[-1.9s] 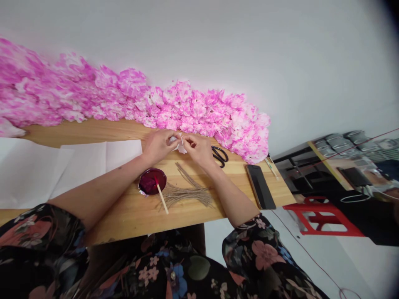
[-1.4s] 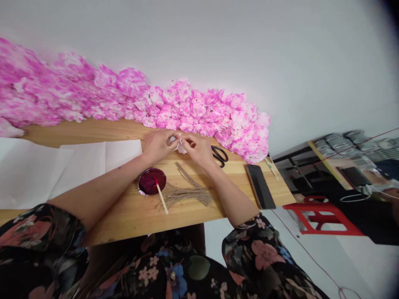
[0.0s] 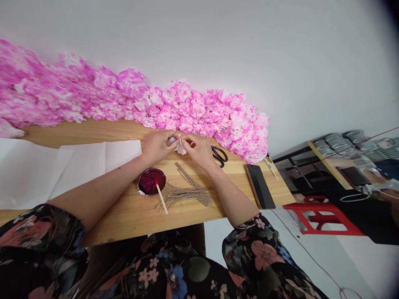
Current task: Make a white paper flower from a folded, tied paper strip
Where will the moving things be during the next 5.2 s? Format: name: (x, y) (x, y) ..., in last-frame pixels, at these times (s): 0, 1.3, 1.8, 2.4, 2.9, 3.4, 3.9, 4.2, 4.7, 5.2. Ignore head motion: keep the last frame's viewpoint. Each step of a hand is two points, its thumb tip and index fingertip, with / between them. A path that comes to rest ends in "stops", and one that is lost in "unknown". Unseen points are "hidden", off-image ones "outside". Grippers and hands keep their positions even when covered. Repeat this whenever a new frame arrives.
white paper flower: (180, 145) (180, 144) (180, 143) (180, 141) (181, 139) (180, 141) (180, 141) (179, 141) (178, 143) (182, 136)
left hand: (179, 141)/(177, 142) (178, 141)/(177, 141) (178, 141)/(177, 141) (175, 140)/(175, 140) (173, 137)/(173, 137) (179, 142)/(180, 135) (176, 138)/(175, 138) (176, 137)/(175, 137) (176, 140)/(177, 139) (173, 130)/(171, 130)
right hand: (182, 141)/(179, 143) (183, 139)/(180, 142) (182, 139)/(180, 142) (184, 137)/(183, 141) (187, 134)/(187, 137) (184, 135)/(184, 139) (185, 134)/(184, 138) (184, 134)/(185, 144) (182, 135)/(184, 143) (189, 130)/(188, 135)

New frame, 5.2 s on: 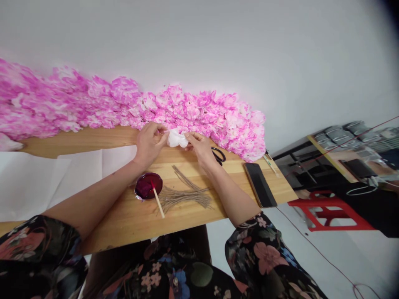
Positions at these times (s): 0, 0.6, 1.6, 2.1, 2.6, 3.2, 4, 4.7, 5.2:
left hand: (168, 133)/(166, 134) (177, 139)/(171, 148) (178, 137)/(172, 152) (180, 142)/(172, 151) (179, 141)/(172, 150) (175, 136)/(171, 148) (174, 138)/(170, 145) (175, 134)/(173, 147) (174, 140)/(169, 146)
right hand: (184, 132)/(183, 137) (178, 138)/(175, 142) (180, 135)/(179, 141) (184, 130)/(181, 139) (178, 137)/(183, 144) (178, 137)/(180, 142) (179, 134)/(181, 146) (179, 137)/(181, 140) (182, 134)/(183, 138)

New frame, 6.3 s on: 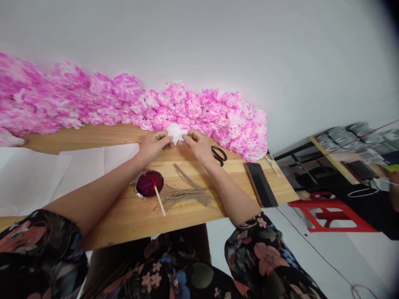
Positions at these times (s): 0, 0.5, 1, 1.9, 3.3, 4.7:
white paper flower: (176, 134) (176, 134) (175, 137) (176, 140) (180, 139) (181, 143)

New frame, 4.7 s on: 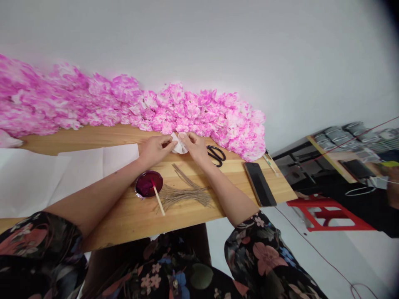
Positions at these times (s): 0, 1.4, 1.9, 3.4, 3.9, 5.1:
white paper flower: (180, 144) (176, 138) (175, 136) (173, 142) (173, 142) (167, 132)
left hand: (177, 143)/(170, 149) (173, 138)/(165, 142) (173, 137)/(166, 142) (175, 142)/(175, 131) (177, 143)/(174, 136) (169, 126)/(167, 130)
right hand: (180, 134)/(185, 144) (181, 135)/(182, 139) (179, 138)/(182, 141) (176, 139)/(177, 140) (178, 136)/(180, 139) (177, 127)/(174, 132)

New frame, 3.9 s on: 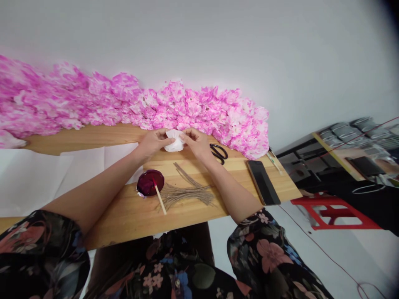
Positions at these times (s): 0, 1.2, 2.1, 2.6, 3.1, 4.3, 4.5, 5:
white paper flower: (174, 140) (168, 130) (179, 119) (169, 121) (170, 123) (164, 119) stops
left hand: (178, 141)/(175, 135) (170, 124)/(169, 128) (168, 121)/(169, 119) (171, 125)/(170, 124) (172, 126)/(170, 128) (167, 120)/(167, 127) (166, 121)/(166, 123) (169, 123)/(167, 127)
right hand: (180, 134)/(181, 137) (178, 125)/(176, 131) (175, 126)/(175, 126) (174, 131)/(175, 123) (180, 100)/(165, 102) (174, 111)/(173, 118) (166, 123)/(169, 123) (170, 122)/(169, 125)

